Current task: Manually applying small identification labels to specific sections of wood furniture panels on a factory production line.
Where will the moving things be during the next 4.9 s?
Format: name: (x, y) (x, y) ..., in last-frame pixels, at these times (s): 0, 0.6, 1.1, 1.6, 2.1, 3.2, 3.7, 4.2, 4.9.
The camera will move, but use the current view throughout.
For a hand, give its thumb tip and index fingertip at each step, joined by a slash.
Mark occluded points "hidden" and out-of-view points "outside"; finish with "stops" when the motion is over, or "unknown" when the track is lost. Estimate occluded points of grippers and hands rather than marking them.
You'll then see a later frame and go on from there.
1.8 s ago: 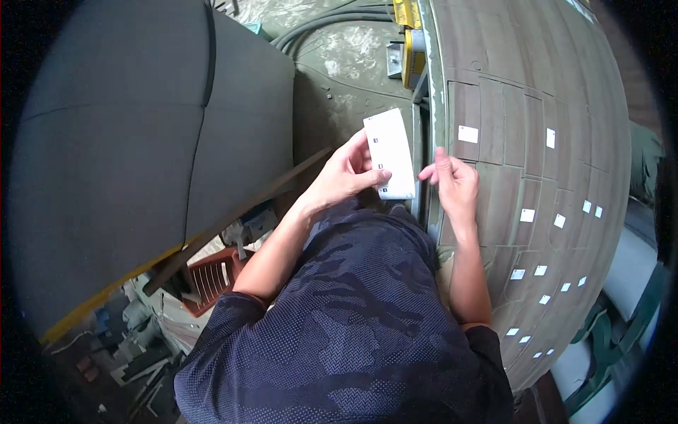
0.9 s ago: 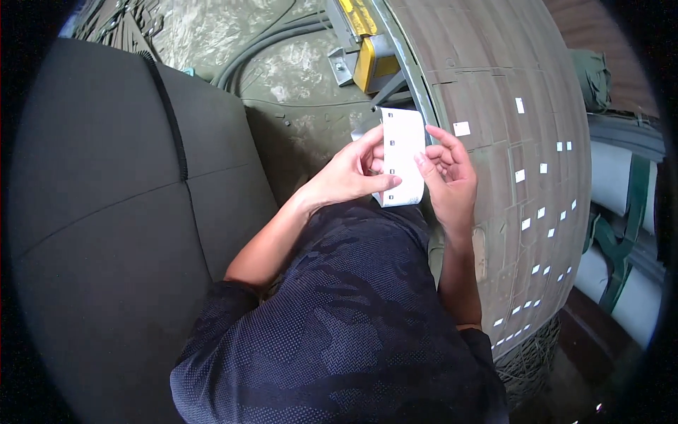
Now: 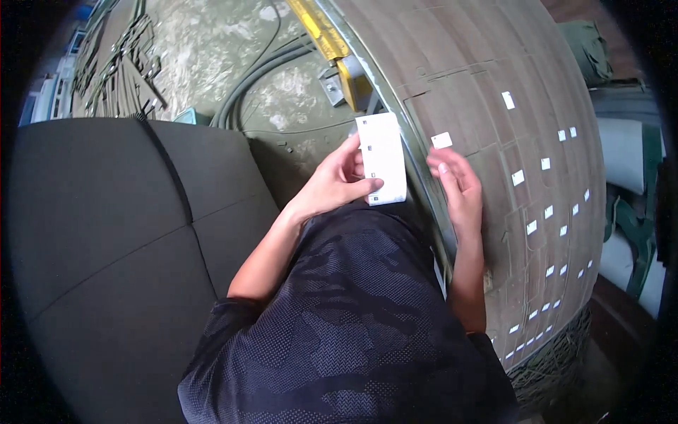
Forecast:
white label backing strip: (382, 159) (372, 152) (378, 163) (383, 162) (381, 162) (394, 143) (387, 143) (377, 154) (374, 157)
small white label: hidden hidden hidden hidden hidden (460, 109) (458, 122) stops
left hand: (380, 184)/(381, 133) (376, 181)/(365, 123) (381, 194)/(371, 131) (385, 198)/(380, 136) (365, 137)/(377, 143) (372, 132)/(379, 139) (388, 151)/(379, 132) (382, 166)/(375, 137) (379, 175)/(371, 136)
right hand: (443, 167)/(433, 161) (418, 195)/(407, 196) (393, 137)/(395, 107) (399, 144)/(398, 118) (395, 154)/(393, 138) (467, 106)/(466, 102) (460, 120)/(486, 108) (401, 128)/(397, 113) (387, 139)/(381, 124)

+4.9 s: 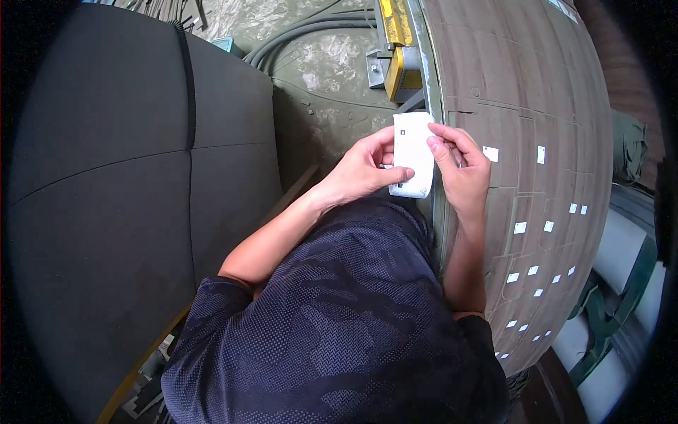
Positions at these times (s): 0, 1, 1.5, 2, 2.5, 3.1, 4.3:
white label backing strip: (413, 155) (416, 165) (436, 177) (441, 179) (436, 179) (417, 180) (368, 193)
left hand: (412, 174)/(418, 133) (411, 178)/(417, 146) (429, 188)/(441, 158) (435, 190)/(447, 160) (428, 191)/(442, 161) (412, 193)/(427, 160) (367, 190)/(380, 166)
right hand: (433, 143)/(433, 126) (472, 211)/(488, 223) (482, 211)/(496, 223) (486, 211)/(498, 222) (463, 221)/(483, 228) (417, 233)/(415, 232) (377, 214)/(390, 192)

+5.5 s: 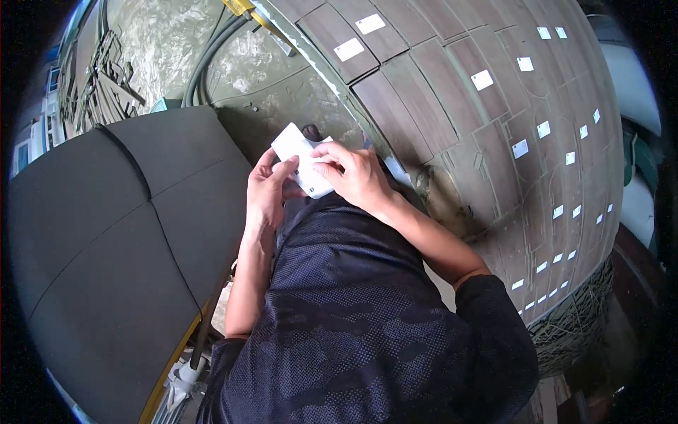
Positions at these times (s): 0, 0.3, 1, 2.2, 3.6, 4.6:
white label backing strip: (304, 161) (302, 155) (293, 165) (284, 138) (262, 142) (301, 151)
small white label: hidden hidden (342, 101) (383, 116) stops
left hand: (295, 158)/(291, 144) (291, 158)/(291, 144) (274, 165)/(272, 157) (271, 134)/(271, 120) (250, 141)/(235, 118) (300, 160)/(284, 120)
right hand: (317, 166)/(317, 150) (315, 166)/(316, 153) (355, 92)/(356, 88) (322, 149)/(314, 124) (312, 152)/(307, 119) (307, 127)/(301, 96)

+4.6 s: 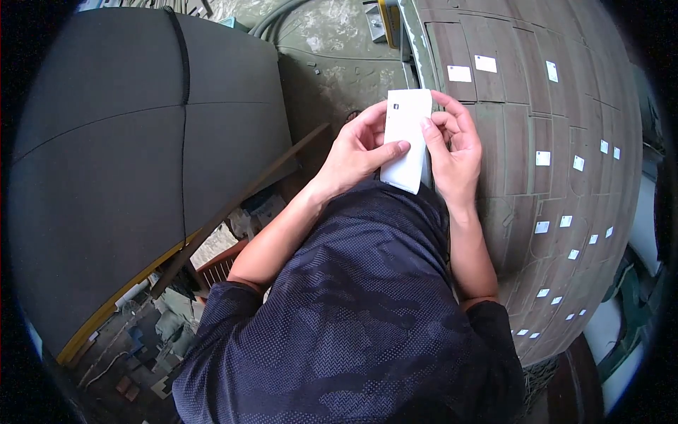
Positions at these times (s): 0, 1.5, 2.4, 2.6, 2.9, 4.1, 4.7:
white label backing strip: (408, 140) (409, 144) (405, 142) (402, 139) (403, 137) (352, 77) (350, 73)
left hand: (405, 147)/(404, 104) (405, 148)/(405, 115) (402, 148)/(398, 106) (399, 145)/(395, 102) (400, 148)/(395, 99) (343, 83)/(353, 45) (342, 81)/(365, 49)
right hand: (426, 123)/(433, 95) (490, 141)/(517, 143) (503, 140)/(527, 143) (499, 136)/(517, 135) (451, 119)/(452, 105) (406, 171)/(406, 162) (379, 71)/(396, 52)

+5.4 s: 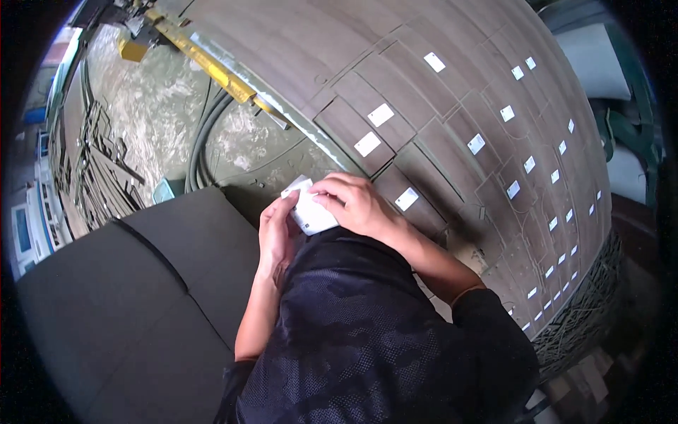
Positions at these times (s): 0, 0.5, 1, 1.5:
white label backing strip: (310, 208) (327, 182) (339, 178) (333, 176)
left hand: (291, 195)/(299, 199) (301, 177)/(311, 178) (316, 173)/(326, 174) (310, 169)/(319, 179)
right hand: (319, 197)/(315, 189) (388, 110)/(404, 94) (395, 108)/(416, 98) (396, 118)/(406, 109)

